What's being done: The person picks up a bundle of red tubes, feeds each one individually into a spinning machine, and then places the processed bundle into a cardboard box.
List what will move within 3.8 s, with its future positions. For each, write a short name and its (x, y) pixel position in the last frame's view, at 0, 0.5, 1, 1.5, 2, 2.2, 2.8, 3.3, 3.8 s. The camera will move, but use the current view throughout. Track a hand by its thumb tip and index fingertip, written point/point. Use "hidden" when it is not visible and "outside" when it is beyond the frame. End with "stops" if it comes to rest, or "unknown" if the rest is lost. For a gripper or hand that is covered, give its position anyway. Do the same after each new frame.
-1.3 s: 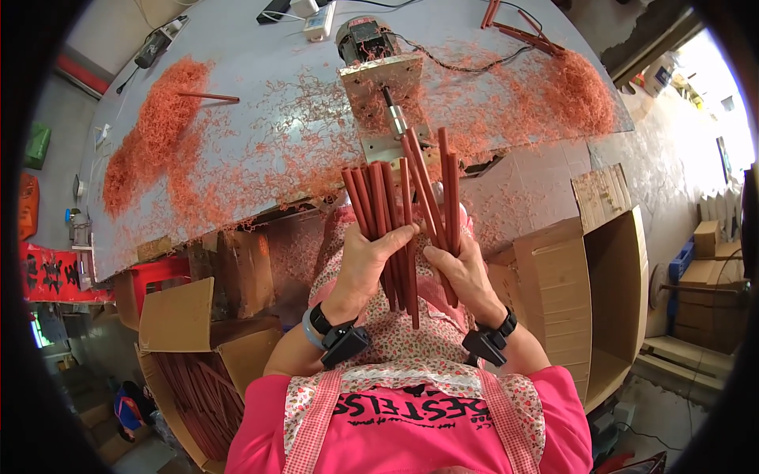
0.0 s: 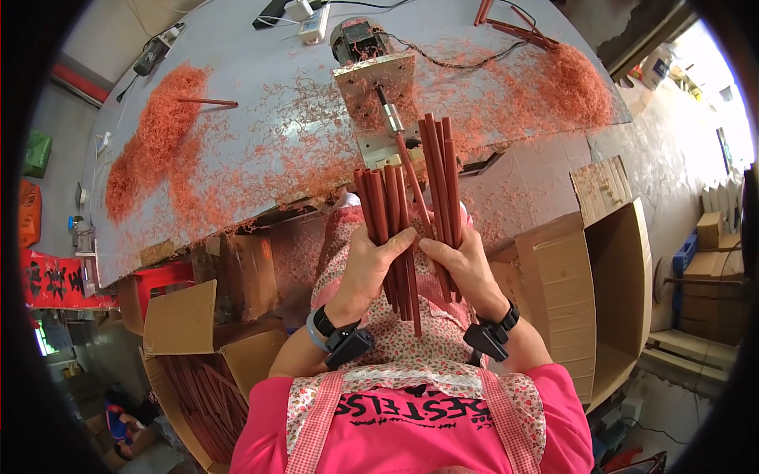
bundle of red tubes: (390, 235) (388, 235) (396, 236) (401, 229) (394, 203) (400, 226) (400, 224) (401, 212) (400, 213)
bundle of red tubes: (444, 207) (445, 210) (447, 214) (459, 240) (452, 208) (458, 232) (449, 238) (452, 223) (454, 224)
left hand: (414, 230)/(411, 217) (408, 230)/(406, 219) (414, 227)/(415, 219) (423, 215)/(422, 211) (422, 192)/(420, 191) (424, 210)/(421, 206) (425, 210)/(424, 207) (425, 199)/(426, 202) (423, 198)/(424, 205)
right hand: (427, 244)/(423, 226) (428, 246)/(424, 228) (428, 251)/(426, 232) (434, 276)/(431, 256) (432, 250)/(430, 233) (435, 263)/(434, 251) (431, 280)/(430, 254) (434, 270)/(432, 254) (436, 265)/(433, 249)

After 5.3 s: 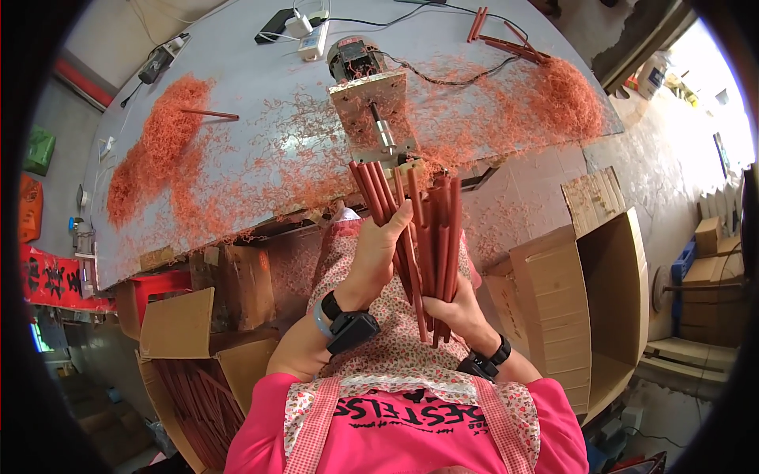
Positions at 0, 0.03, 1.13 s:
left hand: (404, 198)/(412, 212) (405, 199)/(412, 213) (415, 215)/(420, 223)
right hand: (418, 298)/(418, 273) (418, 296)/(417, 272) (428, 281)/(429, 262)

